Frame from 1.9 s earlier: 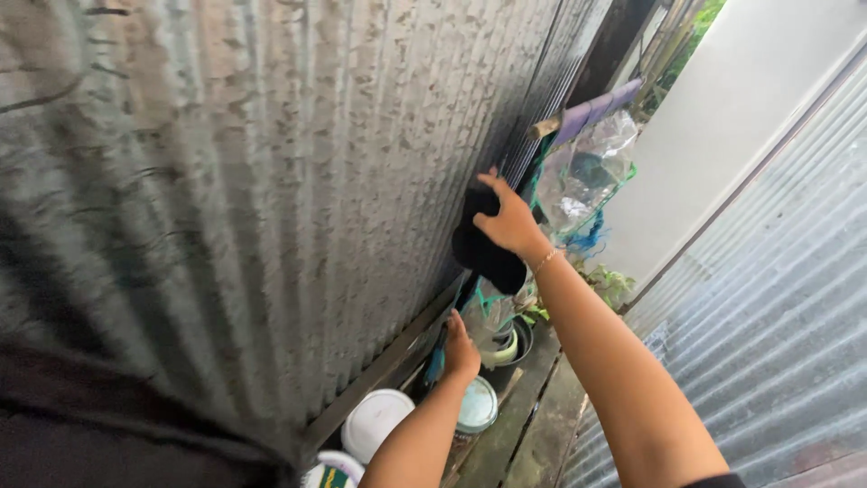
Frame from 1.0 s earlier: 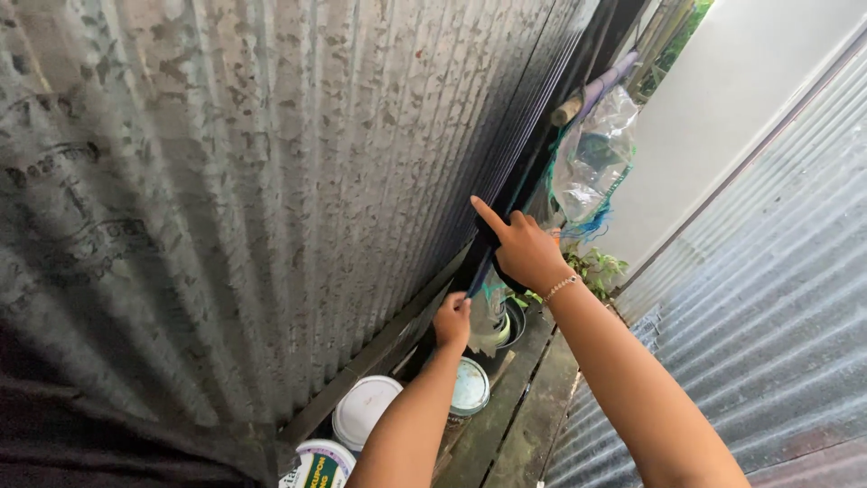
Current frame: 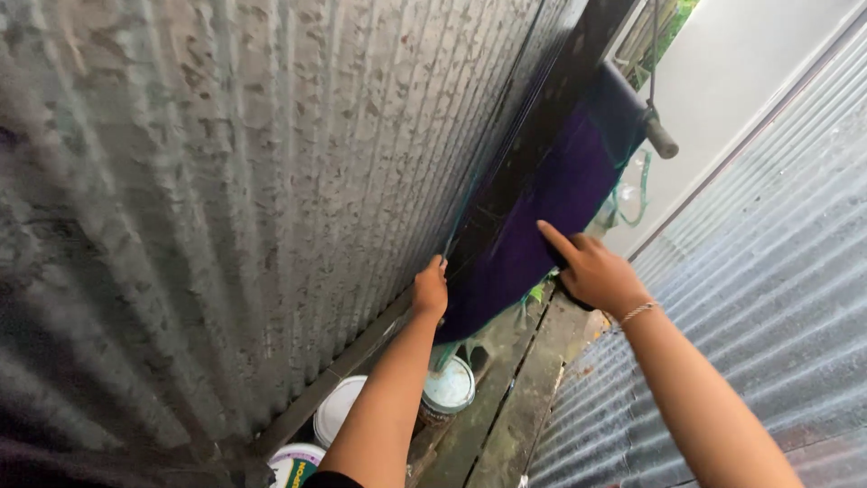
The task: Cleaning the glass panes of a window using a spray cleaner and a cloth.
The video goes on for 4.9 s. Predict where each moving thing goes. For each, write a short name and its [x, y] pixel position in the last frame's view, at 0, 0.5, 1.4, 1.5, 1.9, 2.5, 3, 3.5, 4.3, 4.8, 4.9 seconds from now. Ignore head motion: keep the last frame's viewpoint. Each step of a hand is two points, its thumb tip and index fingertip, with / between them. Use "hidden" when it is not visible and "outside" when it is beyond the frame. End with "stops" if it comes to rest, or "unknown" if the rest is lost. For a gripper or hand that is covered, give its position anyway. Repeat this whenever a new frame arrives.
black cloth: [569, 278] [606, 280] [493, 330] [490, 330] [496, 354] outside outside hidden hidden hidden hidden
purple sheet on a pole: [542, 210] [563, 212] [521, 205] [536, 197] [542, 223] [560, 335] hidden hidden hidden hidden hidden
left hand: [443, 262]/[444, 265] [435, 261]/[435, 255] [464, 292]/[450, 254] [470, 297]/[451, 255] [473, 311]/[446, 268] [459, 402]/[448, 378] outside unknown
right hand: [563, 272]/[542, 221] [606, 275]/[584, 224] [493, 315]/[478, 261] [491, 316]/[481, 259] [500, 330]/[507, 272] outside/[456, 413] outside unknown

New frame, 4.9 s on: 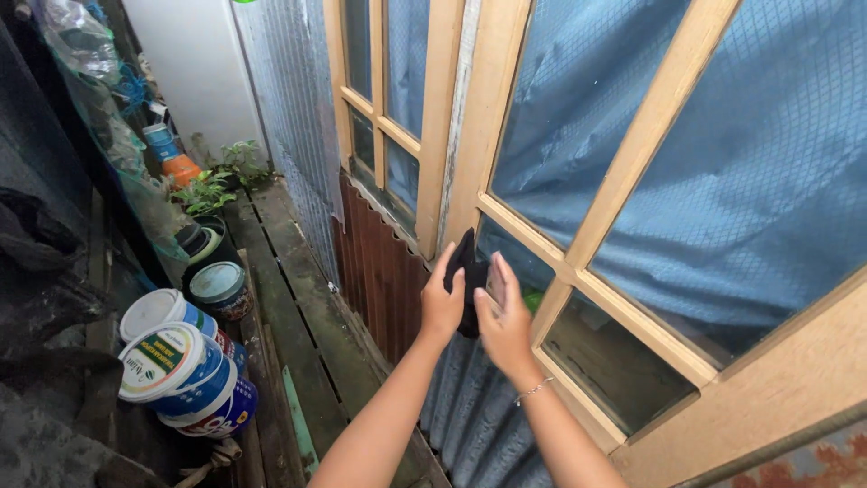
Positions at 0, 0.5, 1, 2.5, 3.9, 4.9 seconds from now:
black cloth: [467, 281] [531, 249] [543, 246] [515, 228] [528, 236] [557, 265]
left hand: [462, 270]/[450, 244] [524, 255]/[527, 234] [533, 248]/[539, 228] [509, 236]/[515, 221] [522, 243]/[526, 228] [548, 275]/[557, 261]
right hand: [485, 289]/[503, 255] [596, 295]/[617, 257] [601, 290]/[618, 253] [600, 286]/[626, 248] [613, 297]/[634, 255] [603, 293]/[624, 251]

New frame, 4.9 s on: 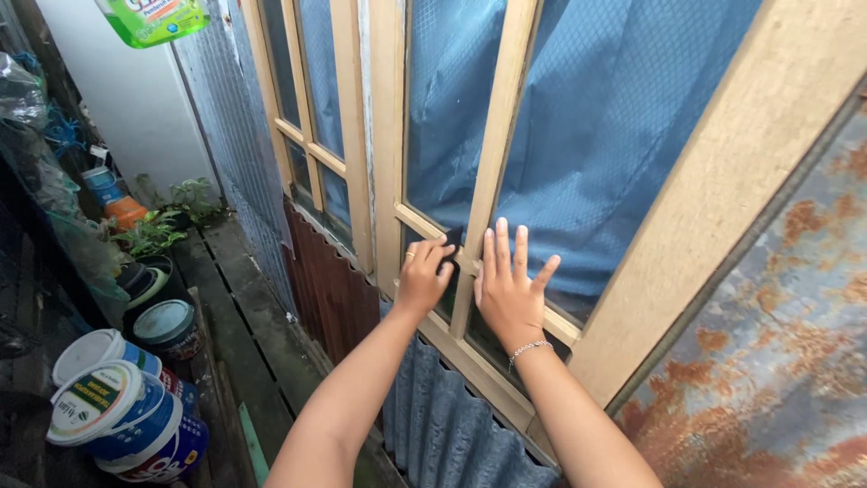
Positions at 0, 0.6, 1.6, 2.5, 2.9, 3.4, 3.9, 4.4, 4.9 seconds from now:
black cloth: [450, 251] [448, 285] [439, 245] [401, 219] [437, 250] [448, 261] [445, 263] [430, 248] [408, 231]
left hand: [444, 261]/[448, 248] [447, 281]/[449, 269] [429, 258]/[432, 248] [402, 229]/[401, 224] [433, 260]/[433, 257] [452, 269]/[451, 264] [449, 266]/[447, 264] [429, 261]/[429, 253] [408, 242]/[404, 236]
right hand: [483, 269]/[493, 230] [504, 268]/[509, 229] [464, 252]/[474, 210] stops

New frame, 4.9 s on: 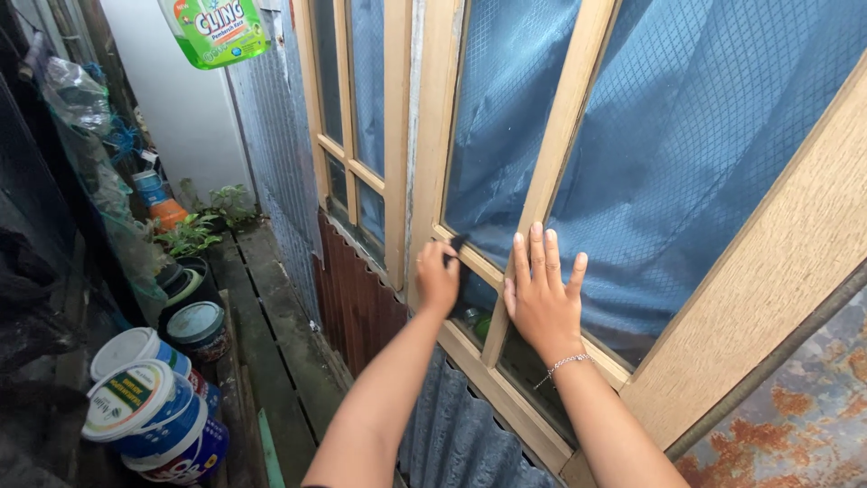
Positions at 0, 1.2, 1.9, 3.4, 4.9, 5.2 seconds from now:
black cloth: [454, 249] [430, 233] [456, 261] [422, 319] [280, 188] [277, 178]
left hand: [453, 260]/[450, 254] [431, 242]/[434, 229] [452, 263]/[456, 254] [398, 288]/[392, 282] [256, 107]/[209, 97] [257, 95]/[216, 79]
right hand: [512, 278]/[522, 235] [508, 278]/[520, 235] [513, 281]/[525, 237] [439, 303]/[444, 263] [273, 123]/[315, 74] [249, 92]/[302, 37]

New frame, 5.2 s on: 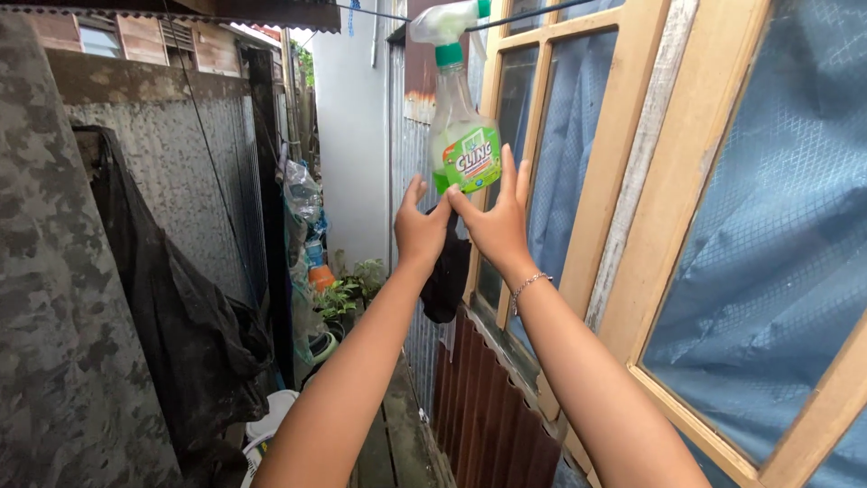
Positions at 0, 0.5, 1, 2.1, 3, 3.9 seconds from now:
black cloth: [446, 275] [457, 256] [445, 231] outside outside outside
green Cling spray bottle: [463, 138] [462, 128] [432, 94] outside outside outside
left hand: [449, 193]/[413, 176] [460, 172]/[434, 159] [438, 136]/[418, 124] outside/[566, 468] outside [609, 452]/[605, 464]
right hand: [451, 192]/[512, 145] [459, 165]/[507, 124] [443, 134]/[481, 86] [596, 417]/[675, 379] outside [630, 440]/[688, 410]

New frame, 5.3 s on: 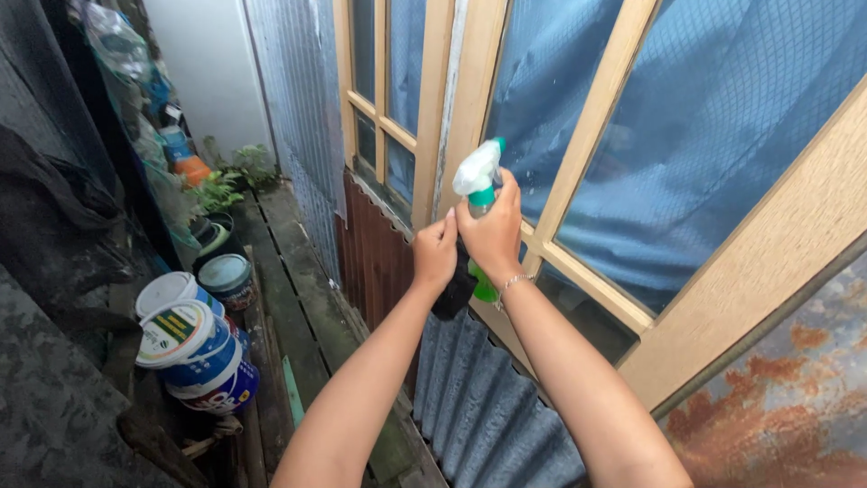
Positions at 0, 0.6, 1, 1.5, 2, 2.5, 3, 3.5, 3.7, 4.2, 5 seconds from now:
black cloth: [454, 291] [441, 269] [427, 256] [436, 251] [422, 260] [400, 215] [355, 121] [334, 63] [322, 69] [320, 108] [467, 229]
green Cling spray bottle: [482, 233] [477, 224] [467, 220] [476, 216] [480, 204] [415, 119] outside outside outside outside [308, 7]
left hand: [453, 213]/[456, 231] [443, 197]/[449, 212] [431, 185]/[444, 197] [439, 178]/[452, 192] [449, 218]/[454, 191] [421, 159]/[396, 118] [356, 26]/outside outside outside [346, 20]/outside [448, 196]/[430, 173]
right hand: [465, 200]/[503, 168] [454, 188]/[492, 158] [440, 179]/[479, 154] [444, 170]/[482, 143] [452, 153]/[497, 130] [366, 101]/[402, 42] outside outside outside outside [531, 189]/[535, 153]

